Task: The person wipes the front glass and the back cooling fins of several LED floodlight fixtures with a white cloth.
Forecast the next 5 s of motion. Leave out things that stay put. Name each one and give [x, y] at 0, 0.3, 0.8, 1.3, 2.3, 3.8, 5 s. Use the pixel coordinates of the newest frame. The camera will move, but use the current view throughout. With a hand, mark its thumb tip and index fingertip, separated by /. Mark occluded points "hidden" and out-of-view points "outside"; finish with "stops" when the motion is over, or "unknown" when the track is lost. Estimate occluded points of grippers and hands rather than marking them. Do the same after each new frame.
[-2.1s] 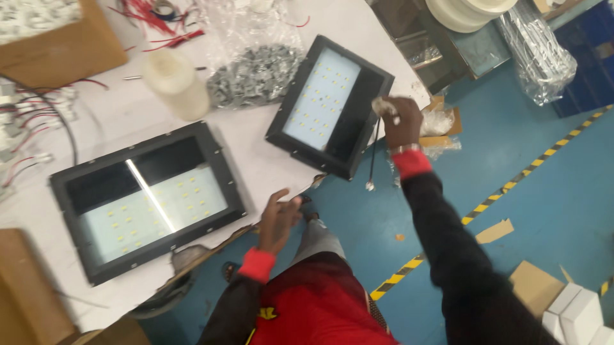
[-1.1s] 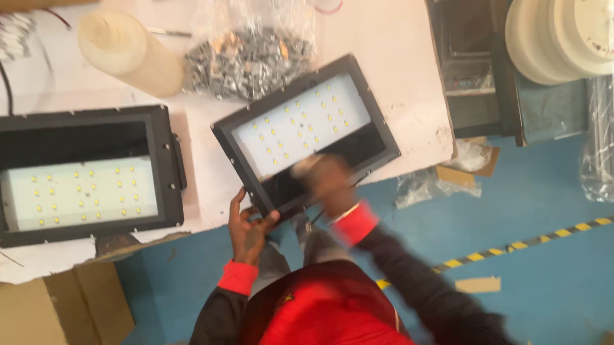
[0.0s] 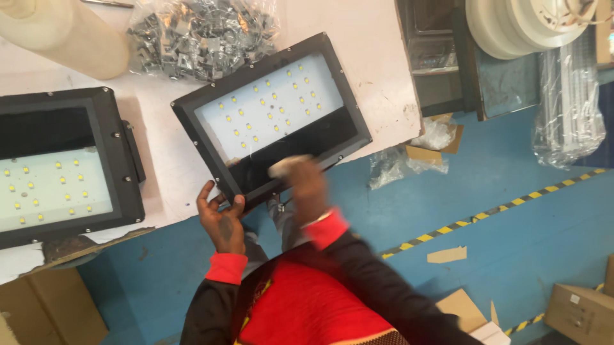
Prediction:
black LED floodlight with cooling fins: [272, 122] [270, 120] [267, 127] [255, 122] [237, 119] [202, 148] [260, 128]
white cloth: [285, 167] [341, 119] [327, 90] [284, 47] [239, 77] outside [196, 130]
translucent white plastic bottle: [65, 36] [65, 36] [65, 36] [65, 36] [65, 36] outside [59, 28]
left hand: [243, 194]/[212, 179] [243, 195]/[211, 176] [210, 118]/[168, 107] [187, 115]/[170, 111] [156, 128]/[153, 119] [230, 188]/[173, 163] [260, 203]/[239, 183]
right hand: [294, 172]/[288, 160] [344, 136]/[336, 121] [343, 114]/[325, 94] [294, 70]/[283, 53] [249, 91]/[242, 80] [23, 23]/outside [207, 120]/[190, 121]

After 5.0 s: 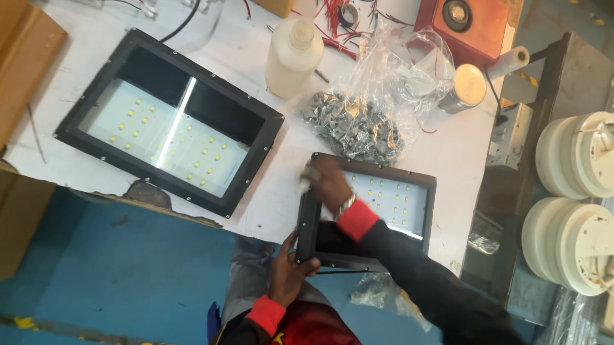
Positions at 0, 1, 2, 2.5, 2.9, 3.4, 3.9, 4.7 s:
black LED floodlight with cooling fins: [367, 213] [372, 214] [373, 213] [363, 207] [367, 210] [355, 208] [351, 202] [369, 201]
white cloth: [307, 178] [311, 198] [327, 266] [363, 241] [338, 250] [377, 247] [380, 248] [422, 250]
left hand: [318, 264]/[303, 235] [308, 259]/[306, 246] [306, 260]/[304, 243] [291, 235]/[295, 241] [334, 212]/[303, 185] [320, 198]/[295, 173] [316, 190]/[295, 169] [420, 177]/[412, 175]
right hand: [319, 178]/[309, 171] [313, 216]/[308, 201] [340, 272]/[335, 265] [375, 258]/[369, 246] [348, 263]/[341, 258] [372, 251]/[372, 244] [378, 250]/[371, 241] [417, 250]/[426, 241]

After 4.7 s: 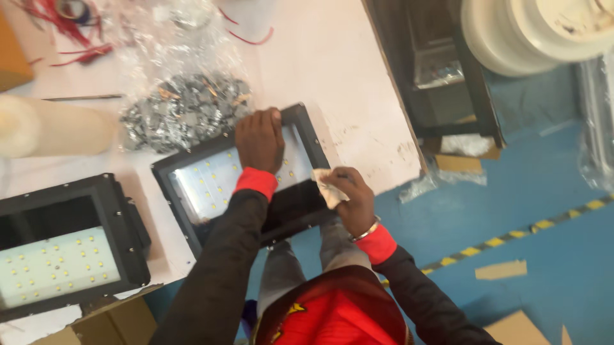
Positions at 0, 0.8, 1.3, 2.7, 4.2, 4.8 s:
white cloth: [328, 188] [312, 160] [311, 177] [243, 146] [224, 264] [339, 206]
left hand: [276, 113]/[275, 114] [279, 118]/[279, 120] [264, 121]/[276, 117] [182, 204]/[167, 192] [202, 241]/[202, 241] [254, 240]/[265, 211]
right hand: [326, 190]/[324, 177] [326, 164]/[319, 152] [323, 179]/[304, 164] [244, 188]/[235, 161] [231, 269]/[225, 261] [327, 205]/[343, 195]

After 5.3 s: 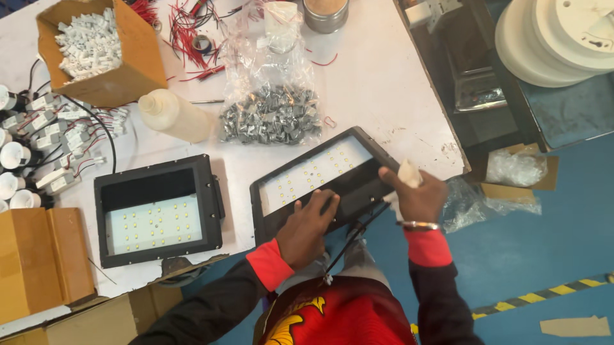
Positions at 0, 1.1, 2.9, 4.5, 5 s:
black LED floodlight with cooling fins: [326, 190] [298, 129] hidden [298, 151] [304, 154]
white cloth: [407, 178] [321, 111] [302, 163] [326, 115] [291, 179]
left hand: [316, 236]/[336, 197] [274, 108]/[277, 97] unknown
right hand: [383, 170]/[395, 185] [300, 144]/[299, 125] [306, 166]/[306, 165] [321, 131]/[328, 123] [307, 185]/[303, 174]

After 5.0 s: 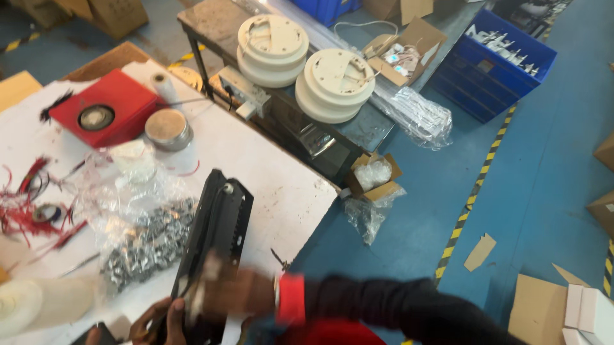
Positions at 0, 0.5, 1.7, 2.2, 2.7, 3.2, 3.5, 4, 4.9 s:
black LED floodlight with cooling fins: [199, 260] [205, 258] [205, 251] [210, 244] [205, 246] [210, 248] [212, 239] [208, 234] [206, 233]
white cloth: [200, 292] [209, 279] [214, 279] [243, 239] [227, 197] [228, 209] [261, 285] [257, 272] [247, 268]
right hand: [218, 287]/[209, 279] [233, 283]/[220, 278] [249, 252]/[234, 247] [262, 240]/[254, 239] [244, 205]/[236, 202] [248, 217]/[232, 219] [273, 295]/[266, 296] [268, 284]/[266, 279] [265, 280]/[251, 278]

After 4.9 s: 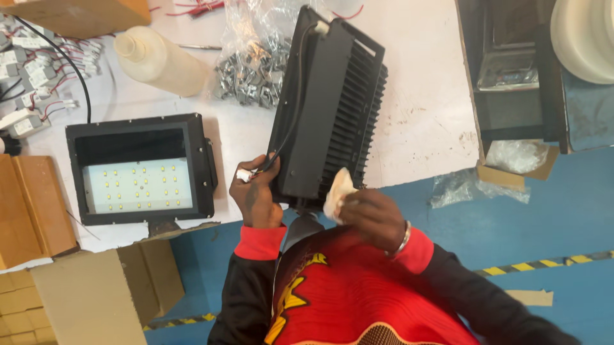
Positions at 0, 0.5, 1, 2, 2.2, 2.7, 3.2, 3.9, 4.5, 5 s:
black LED floodlight with cooling fins: [326, 113] [328, 118] [325, 116] [331, 124] [329, 124] [357, 117] [369, 120] [332, 127] [327, 123] [332, 119]
white cloth: [339, 194] [303, 167] [302, 159] [391, 195] [410, 192] [443, 170] [458, 170] [362, 157] [363, 77] [408, 98]
left hand: [274, 162]/[264, 157] [270, 161]/[263, 158] [271, 160]/[264, 155] [261, 152]/[264, 146] [257, 153]/[260, 148] [285, 139]/[298, 128] [299, 138]/[313, 134] [271, 166]/[273, 146] [271, 168]/[270, 149] [277, 155]/[276, 146]
right hand: [345, 218]/[336, 209] [313, 174]/[303, 170] [318, 176]/[313, 158] [377, 224]/[368, 207] [405, 210]/[393, 199] [431, 192]/[431, 180] [459, 177]/[471, 171] [364, 163]/[368, 150] [377, 88]/[369, 76] [411, 100]/[414, 99]

